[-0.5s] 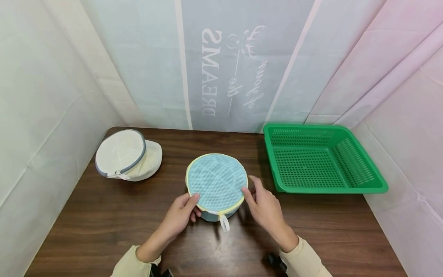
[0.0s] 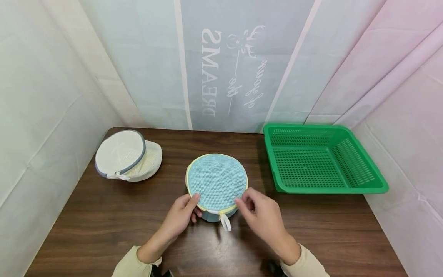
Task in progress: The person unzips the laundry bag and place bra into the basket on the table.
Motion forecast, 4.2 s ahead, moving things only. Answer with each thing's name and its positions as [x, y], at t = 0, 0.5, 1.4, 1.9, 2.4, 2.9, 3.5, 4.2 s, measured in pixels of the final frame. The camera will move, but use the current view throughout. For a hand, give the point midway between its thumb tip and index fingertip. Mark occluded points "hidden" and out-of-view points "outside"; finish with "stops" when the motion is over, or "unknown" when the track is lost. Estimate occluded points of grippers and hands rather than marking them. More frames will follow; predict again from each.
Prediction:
left hand: [204, 200] [205, 202] [209, 204] [212, 213] [218, 219] stops
right hand: [242, 205] [228, 225] [236, 225] [233, 228] stops

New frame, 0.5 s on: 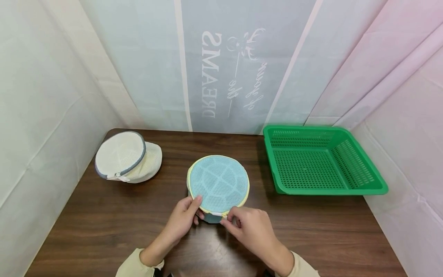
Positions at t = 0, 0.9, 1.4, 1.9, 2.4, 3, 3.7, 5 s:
left hand: [205, 203] [209, 206] [213, 214] [218, 220] [218, 221] [217, 221] [217, 221] [212, 221]
right hand: [228, 226] [236, 226] [233, 229] [231, 230] [232, 229] [232, 229] [233, 229] [251, 220]

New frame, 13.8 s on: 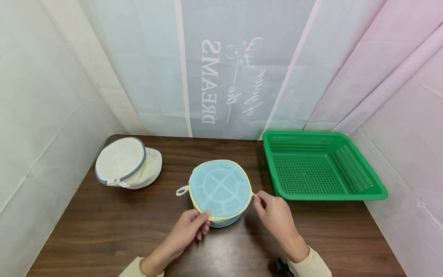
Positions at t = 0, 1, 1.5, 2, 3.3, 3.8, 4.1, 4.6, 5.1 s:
left hand: [212, 220] [210, 214] [210, 213] [216, 218] [222, 219] [222, 221] stops
right hand: [261, 204] [259, 218] [252, 224] [246, 229] [233, 230] [233, 231] [235, 230] [235, 229] [242, 226]

